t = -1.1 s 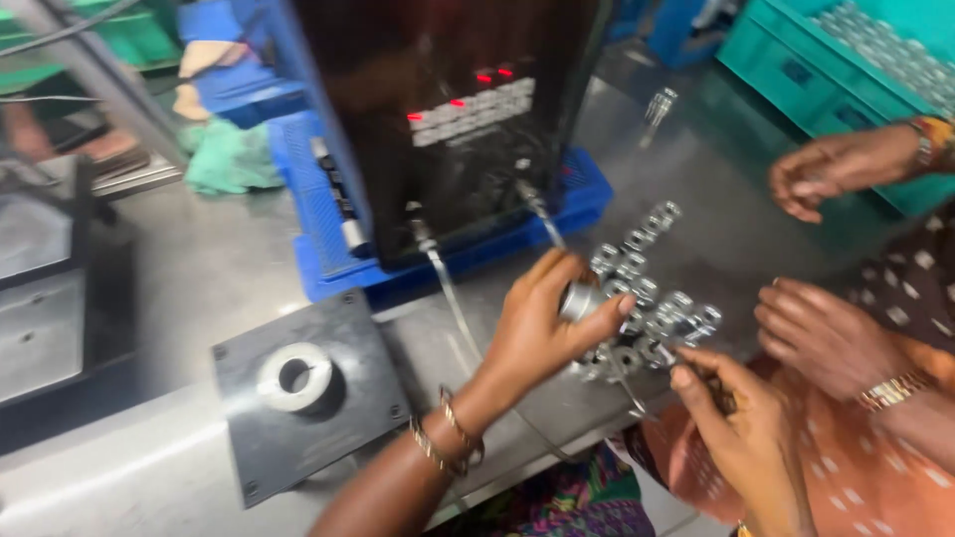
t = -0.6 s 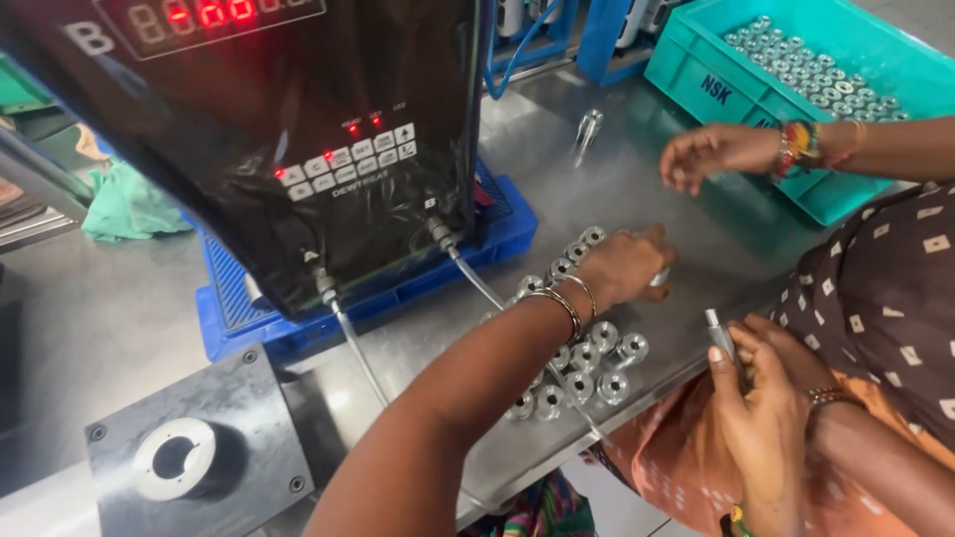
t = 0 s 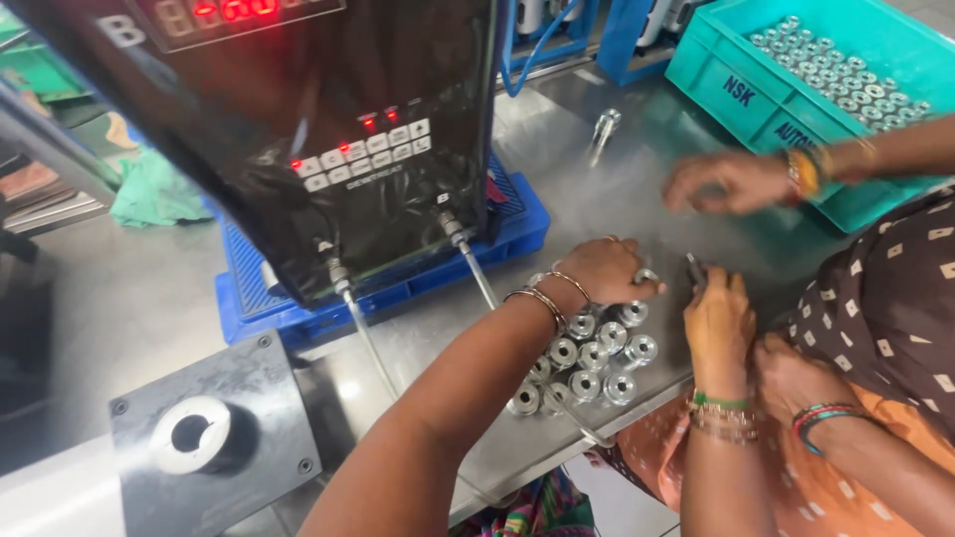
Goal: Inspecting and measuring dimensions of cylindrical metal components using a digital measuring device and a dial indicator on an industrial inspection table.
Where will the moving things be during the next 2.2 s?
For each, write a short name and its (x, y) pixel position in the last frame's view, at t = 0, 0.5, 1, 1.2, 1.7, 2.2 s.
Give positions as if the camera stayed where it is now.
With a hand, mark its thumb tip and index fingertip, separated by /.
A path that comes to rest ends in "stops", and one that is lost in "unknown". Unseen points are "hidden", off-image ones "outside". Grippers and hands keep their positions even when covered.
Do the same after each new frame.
shiny metal cylindrical spacer: (645, 280) (647, 317) (647, 317) (647, 317) (647, 317) hidden
left hand: (660, 290)/(629, 278) outside/(549, 506) outside outside outside outside/(66, 533)
right hand: (697, 289)/(703, 270) (673, 386)/(674, 367) (455, 486)/(446, 472) (418, 526)/(410, 512) (475, 452)/(468, 445) (517, 437)/(513, 426)

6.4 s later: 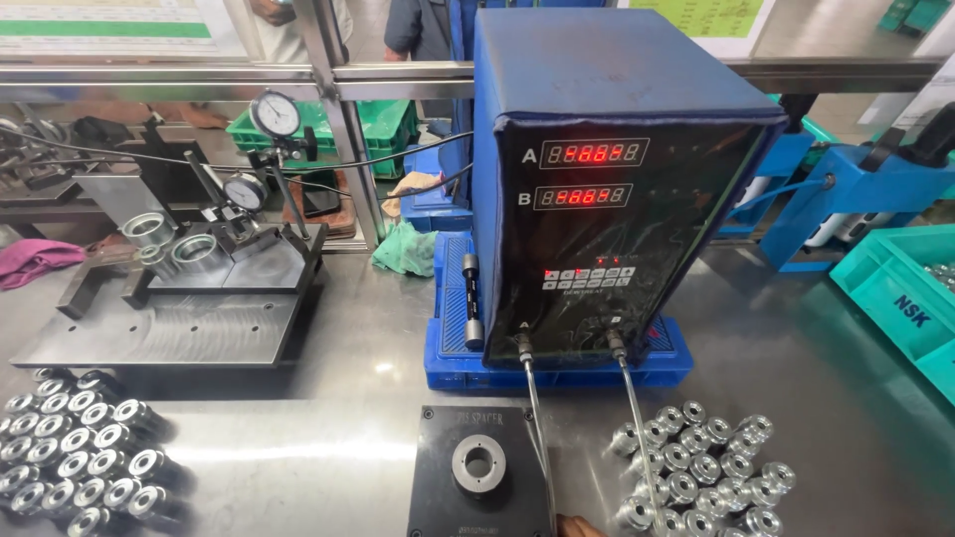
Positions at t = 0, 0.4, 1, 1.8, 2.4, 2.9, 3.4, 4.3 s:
shiny metal cylindrical spacer: (637, 513) (630, 515) (619, 518) (466, 475) (452, 472) (463, 461) (470, 459) (470, 464)

